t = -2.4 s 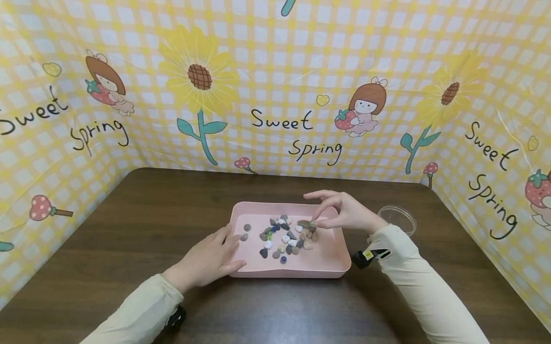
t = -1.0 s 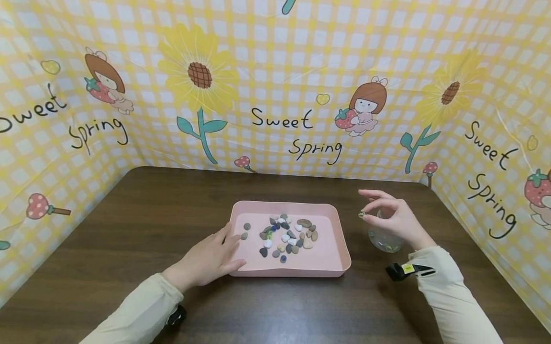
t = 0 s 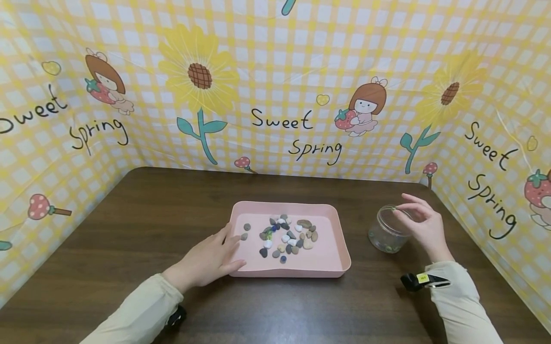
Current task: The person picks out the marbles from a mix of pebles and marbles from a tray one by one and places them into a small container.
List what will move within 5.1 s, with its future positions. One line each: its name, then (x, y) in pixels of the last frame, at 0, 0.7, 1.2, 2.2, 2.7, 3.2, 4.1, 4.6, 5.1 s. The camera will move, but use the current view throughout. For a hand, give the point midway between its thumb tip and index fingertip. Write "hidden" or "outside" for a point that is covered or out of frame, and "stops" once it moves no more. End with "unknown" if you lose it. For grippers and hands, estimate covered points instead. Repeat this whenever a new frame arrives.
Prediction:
clear green marble: (393, 210) (389, 249) (389, 249) hidden hidden hidden hidden hidden hidden
right hand: (385, 209) (390, 211) (385, 200) (299, 210) (277, 219) (271, 235) (274, 257) stops

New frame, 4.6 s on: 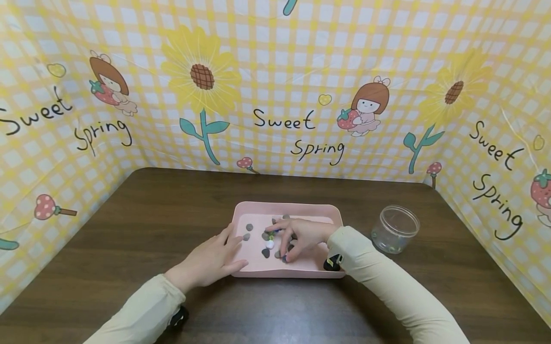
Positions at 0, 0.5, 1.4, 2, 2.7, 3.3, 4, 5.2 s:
clear blue swirl marble: (284, 259) (284, 257) (287, 238) (292, 233) (302, 229) (320, 221) (348, 211) (402, 207)
right hand: (277, 257) (276, 257) (279, 238) (286, 231) (294, 229) (310, 221) (339, 211) (393, 205)

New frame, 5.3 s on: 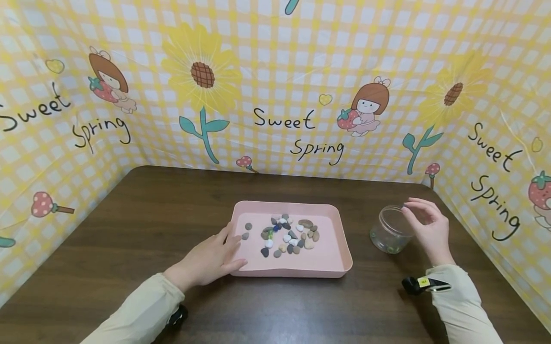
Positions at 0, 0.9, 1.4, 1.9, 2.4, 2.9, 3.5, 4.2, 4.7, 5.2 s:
right hand: (394, 206) (394, 213) (394, 204) (360, 192) (319, 191) (289, 204) (275, 211) (268, 222) (266, 226) (266, 228)

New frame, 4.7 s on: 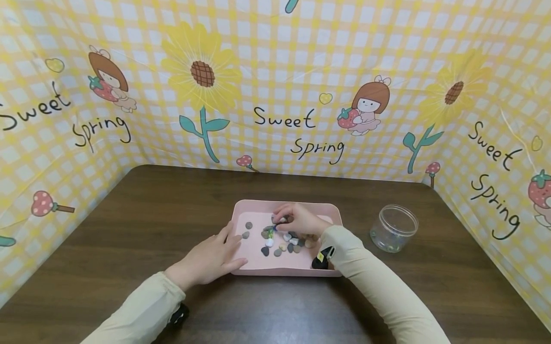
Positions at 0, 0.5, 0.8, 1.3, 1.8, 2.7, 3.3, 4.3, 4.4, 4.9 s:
dark blue marble: (275, 227) (276, 228) (276, 225) (278, 220) (284, 215) (298, 211) (315, 207) (362, 201) (367, 201) (392, 204)
right hand: (266, 225) (267, 227) (267, 224) (271, 218) (277, 215) (290, 210) (306, 208) (352, 202) (359, 202) (383, 205)

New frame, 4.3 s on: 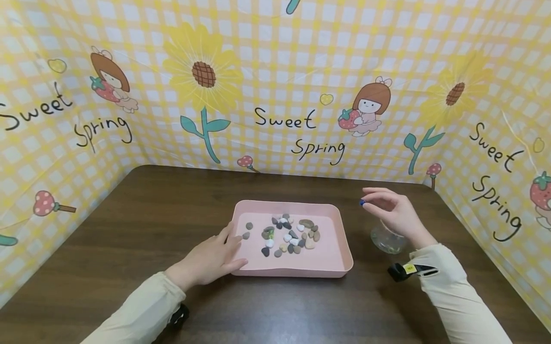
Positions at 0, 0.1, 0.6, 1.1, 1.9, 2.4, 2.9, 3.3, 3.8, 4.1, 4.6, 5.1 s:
dark blue marble: (362, 202) (368, 202) (393, 205) (401, 211) (391, 249) hidden hidden hidden hidden hidden hidden hidden
right hand: (353, 203) (359, 203) (384, 206) (391, 211) (392, 207) (354, 196) (310, 199) (285, 201) (270, 209) (265, 214) (262, 232) (262, 236)

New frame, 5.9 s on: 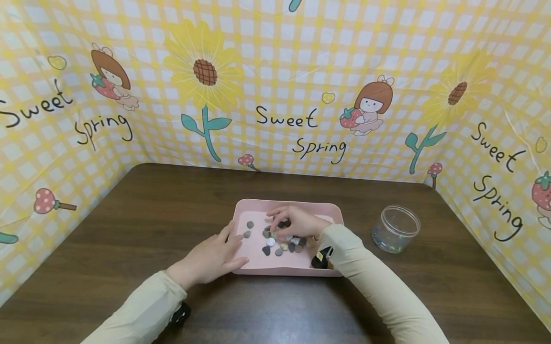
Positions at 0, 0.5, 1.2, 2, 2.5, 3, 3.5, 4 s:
yellow-green marble: (273, 233) (277, 226) (287, 215) (305, 212) (318, 210) (332, 208) (345, 206) (364, 206)
right hand: (264, 234) (268, 226) (281, 215) (297, 211) (309, 210) (323, 208) (337, 206) (354, 206)

